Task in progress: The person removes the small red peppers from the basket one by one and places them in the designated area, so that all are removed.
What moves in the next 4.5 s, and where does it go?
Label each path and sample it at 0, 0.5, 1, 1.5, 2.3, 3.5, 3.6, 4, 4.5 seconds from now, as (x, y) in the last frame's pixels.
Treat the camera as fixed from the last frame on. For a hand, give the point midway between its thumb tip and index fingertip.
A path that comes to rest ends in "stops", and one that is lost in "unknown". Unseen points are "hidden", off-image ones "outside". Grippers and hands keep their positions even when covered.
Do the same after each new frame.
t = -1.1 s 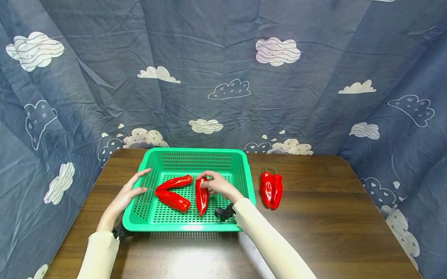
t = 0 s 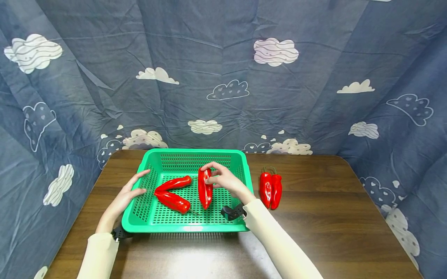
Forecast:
red pepper: (205, 188) (210, 186) (216, 184) (227, 183) (239, 183) (266, 187) (268, 186) (275, 186) (283, 188)
right hand: (210, 175) (215, 173) (221, 171) (230, 170) (244, 169) (272, 173) (274, 173) (281, 174) (290, 175)

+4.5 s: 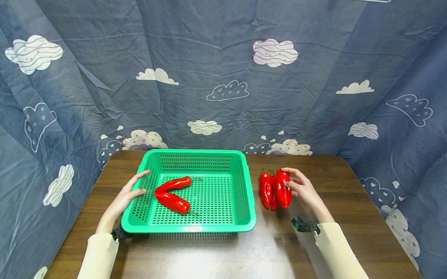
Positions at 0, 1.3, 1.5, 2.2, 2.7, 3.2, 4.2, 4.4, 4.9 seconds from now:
red pepper: (283, 188) (291, 192) (290, 193) (286, 193) stops
right hand: (289, 176) (299, 180) (297, 180) (293, 180) (297, 177) (296, 171) (262, 166) (252, 166) (229, 169)

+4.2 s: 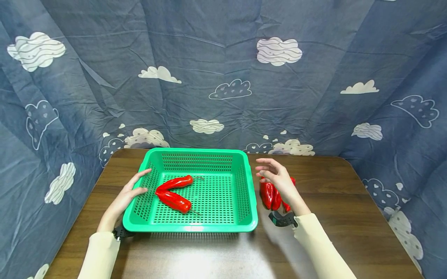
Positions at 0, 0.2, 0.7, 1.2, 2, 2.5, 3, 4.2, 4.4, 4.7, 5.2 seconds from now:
right hand: (264, 166) (254, 166) (231, 168) (217, 173) (201, 180) (196, 184) (191, 192) (197, 190) (199, 188) (200, 187) (203, 185)

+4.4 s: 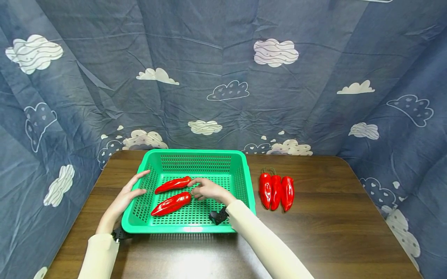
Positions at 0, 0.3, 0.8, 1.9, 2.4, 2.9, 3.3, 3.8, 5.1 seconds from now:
red pepper: (172, 204) (174, 203) (181, 200) (190, 199) (194, 197) (194, 196) (189, 192) (190, 194) (203, 186)
right hand: (198, 189) (199, 187) (202, 185) (203, 185) (203, 184) (204, 183) (203, 181) (201, 181) (206, 171)

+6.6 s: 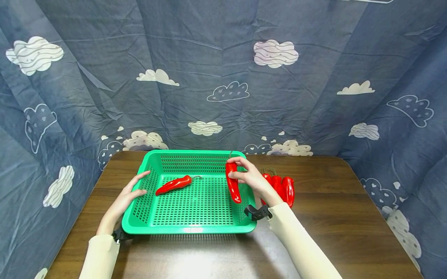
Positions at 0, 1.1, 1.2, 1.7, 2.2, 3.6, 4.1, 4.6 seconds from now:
red pepper: (233, 183) (254, 183) (256, 183) (266, 185) (275, 187) (296, 191) (301, 194) (302, 196)
right hand: (235, 168) (255, 167) (257, 167) (268, 168) (277, 170) (299, 175) (304, 179) (307, 181)

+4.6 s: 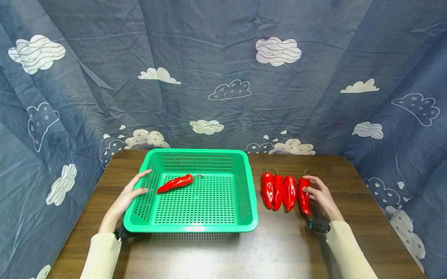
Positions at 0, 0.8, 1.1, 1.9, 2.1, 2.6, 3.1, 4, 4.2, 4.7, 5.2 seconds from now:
right hand: (309, 180) (306, 181) (307, 182) (308, 175) (302, 174) (288, 169) (270, 167) (239, 166) (232, 167) (219, 170) (210, 172)

